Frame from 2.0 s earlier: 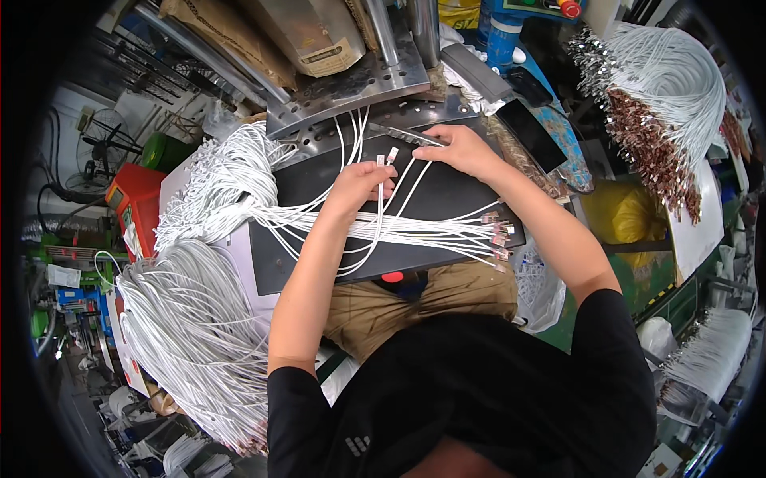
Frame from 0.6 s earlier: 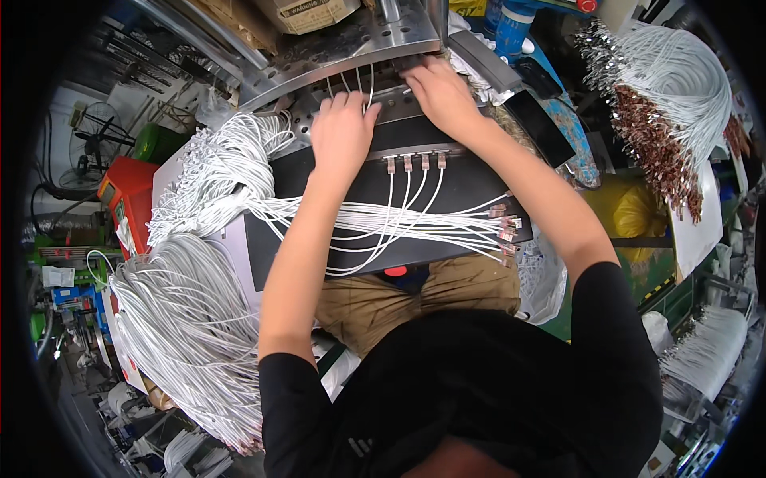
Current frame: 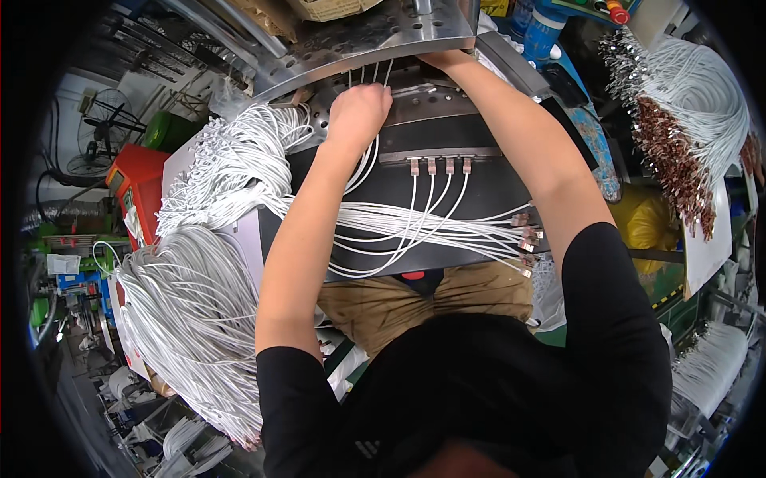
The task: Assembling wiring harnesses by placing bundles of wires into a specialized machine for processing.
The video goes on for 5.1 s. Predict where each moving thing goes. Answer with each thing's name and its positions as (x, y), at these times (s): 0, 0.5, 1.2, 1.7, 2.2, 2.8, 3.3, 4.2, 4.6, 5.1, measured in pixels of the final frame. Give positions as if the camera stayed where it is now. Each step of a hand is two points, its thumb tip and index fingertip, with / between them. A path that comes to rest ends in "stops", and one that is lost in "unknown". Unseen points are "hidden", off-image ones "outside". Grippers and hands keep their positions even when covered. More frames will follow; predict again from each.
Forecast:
metal connector jig bar: (437, 153) (437, 153) (389, 94) hidden hidden (373, 62) hidden hidden hidden hidden
metal connector jig bar: hidden (392, 86) (404, 112) stops
set of four white cables: (369, 81) (148, 140) hidden hidden hidden hidden hidden hidden hidden hidden
set of four white cables: (433, 201) (433, 201) (396, 161) (393, 84) (386, 113) (377, 124) stops
white plastic molding runner: hidden (401, 97) (435, 123) (435, 123) (435, 123) (435, 123) (435, 123) (435, 123) (435, 123) (491, 172)
left hand: (387, 90)/(377, 102) (162, 132)/(160, 139) (419, 187)/(408, 190) (413, 83)/(402, 83) (374, 80)/(369, 58) (375, 119)/(371, 113) (333, 286)/(347, 285) (348, 285)/(355, 291) (425, 289)/(430, 293) (353, 213)/(365, 194)
right hand: (402, 34)/(402, 20) (411, 76)/(418, 61) (433, 89)/(433, 80) (411, 21)/(412, 18) (383, 81)/(389, 53) (439, 86)/(440, 71) (512, 285)/(509, 278) (520, 281)/(518, 273) (459, 311)/(450, 309) (506, 176)/(503, 172)

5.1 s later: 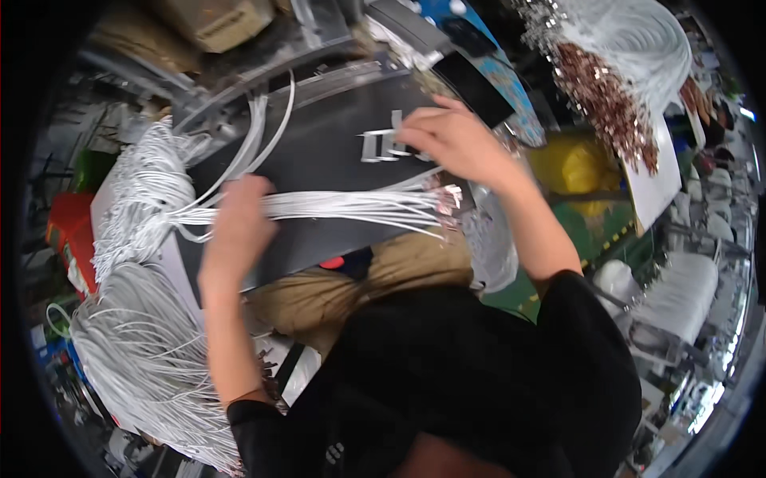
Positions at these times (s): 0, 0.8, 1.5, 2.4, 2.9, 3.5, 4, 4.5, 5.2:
metal connector jig bar: (341, 81) (341, 81) (341, 81) (341, 81) (322, 94) stops
set of four white cables: hidden (299, 148) (292, 137) (328, 190) (321, 153) (324, 155) (330, 160) stops
left hand: (258, 217)/(264, 194) (179, 196)/(185, 196) (251, 159)/(254, 165) (342, 143)/(357, 142) (325, 121)/(335, 123) (338, 130)/(343, 136) (344, 128)/(349, 132) (345, 132)/(344, 136) (343, 121)/(346, 124)
right hand: (408, 142)/(406, 139) (512, 185)/(507, 186) (362, 136)/(354, 127) (320, 129)/(310, 113) (353, 98)/(352, 87) (356, 94)/(349, 88) (355, 97)/(348, 93) stops

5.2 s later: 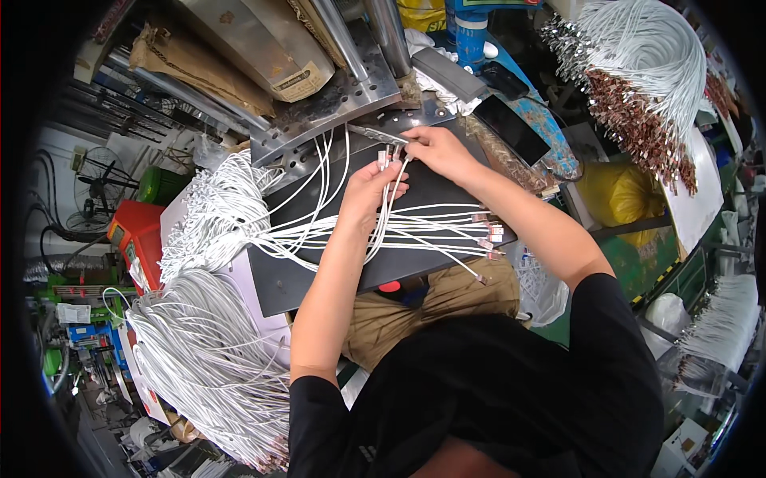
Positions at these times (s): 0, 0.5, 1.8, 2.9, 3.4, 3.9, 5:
metal connector jig bar: (383, 136) (396, 144) (396, 155) (398, 173) (398, 173) (397, 166) hidden
set of four white cables: (329, 161) (329, 161) (329, 161) (313, 124) (135, 192) hidden hidden
set of four white cables: (388, 197) (388, 199) (393, 204) (407, 214) (407, 214) (406, 200) (333, 146)
left hand: (398, 161)/(402, 164) (387, 164)/(392, 170) (378, 169)/(382, 183) (343, 121)/(334, 130) (137, 193)/(137, 195) (406, 227)/(404, 216) (318, 122)/(309, 105)
right hand: (412, 140)/(404, 138) (406, 160)/(406, 149) (412, 171)/(410, 155) (344, 74)/(342, 65) (341, 85)/(343, 70) (440, 165)/(435, 153) (328, 121)/(328, 94)

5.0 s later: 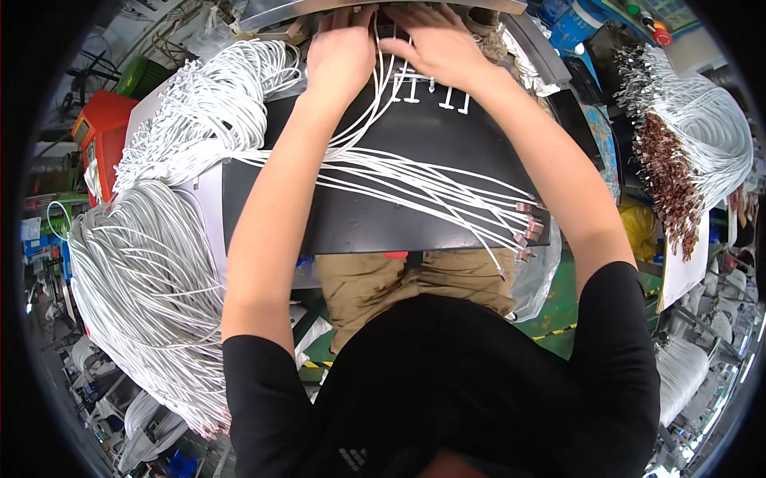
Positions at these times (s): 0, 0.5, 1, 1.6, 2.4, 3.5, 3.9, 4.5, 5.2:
set of four white cables: (381, 66) (391, 63) (397, 79) stops
set of four white cables: hidden hidden hidden hidden hidden hidden (398, 121) (421, 128) (435, 225)
left hand: (371, 33)/(365, 12) (375, 34)/(372, 12) (360, 54)/(357, 29) (299, 254)/(314, 256) (320, 256)/(337, 256) (285, 161)/(296, 139) (253, 130)/(251, 132) (352, 139)/(345, 141) (454, 202)/(461, 217)
right hand: (389, 35)/(399, 7) (403, 28)/(422, 5) (431, 49)/(436, 29) (493, 276)/(488, 268) (498, 262)/(499, 255) (543, 267)/(542, 278) (548, 241)/(547, 238) (480, 141)/(469, 105) (474, 170)/(464, 152)

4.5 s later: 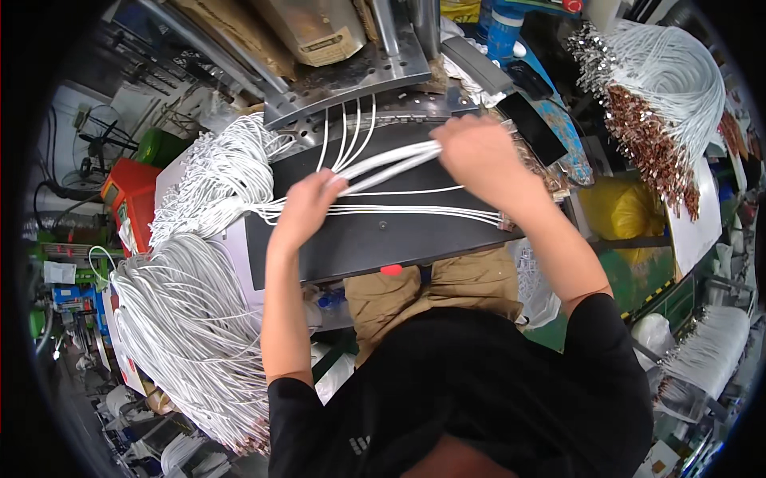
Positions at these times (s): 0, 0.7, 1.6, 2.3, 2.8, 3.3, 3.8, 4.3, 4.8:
metal connector jig bar: (401, 119) (401, 119) (385, 119) (415, 129) (409, 124) (417, 128) (415, 128) (413, 146) (416, 150)
set of four white cables: (352, 131) (352, 131) (352, 131) (352, 131) (352, 131) (352, 131) (352, 131) (352, 131) (353, 96)
set of four white cables: (389, 163) (413, 239) (390, 173) (401, 179) (403, 183) (403, 180) (402, 181) (411, 190) (416, 195)
left hand: (339, 182)/(334, 185) (423, 215)/(436, 228) (391, 144)/(400, 142) (414, 154)/(417, 159) (415, 151)/(419, 157) (405, 149)/(407, 156) (396, 150)/(398, 160) (394, 157)/(387, 163) (378, 98)/(367, 105)
right hand: (438, 161)/(421, 133) (439, 186)/(426, 172) (424, 131)/(418, 109) (433, 127)/(419, 130) (428, 134)/(423, 129) (425, 147)/(424, 138) (425, 148)/(428, 139) (427, 157)/(436, 147) (386, 54)/(385, 38)

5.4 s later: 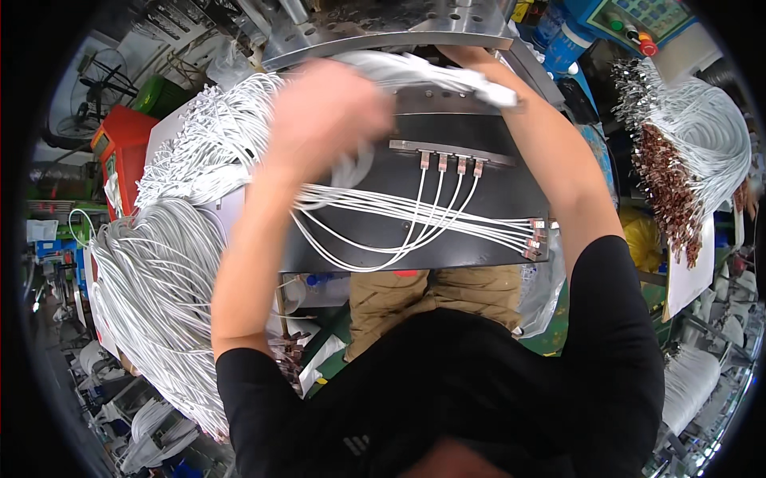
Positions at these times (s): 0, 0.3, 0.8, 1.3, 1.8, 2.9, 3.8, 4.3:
metal connector jig bar: (450, 152) (450, 152) (418, 126) hidden hidden (383, 39) hidden hidden
metal connector jig bar: hidden (413, 98) (432, 114) stops
set of four white cables: (383, 69) (204, 118) hidden hidden hidden hidden hidden hidden
set of four white cables: (443, 200) (443, 200) (415, 174) (386, 63) (389, 99) (384, 109) stops
white plastic molding runner: hidden (409, 113) (423, 123) stops
left hand: (361, 101)/(359, 101) (190, 116)/(188, 119) (434, 204)/(424, 201) (412, 80)/(397, 89) (373, 66)/(372, 46) (312, 276)/(327, 281) (332, 273)/(349, 280) (466, 227)/(461, 194)
right hand: (414, 29)/(417, 27) (431, 92)/(438, 77) (461, 128)/(458, 113) (424, 12)/(423, 3) (385, 70)/(395, 43) (493, 270)/(486, 276) (487, 270)/(478, 269) (442, 143)/(436, 134)

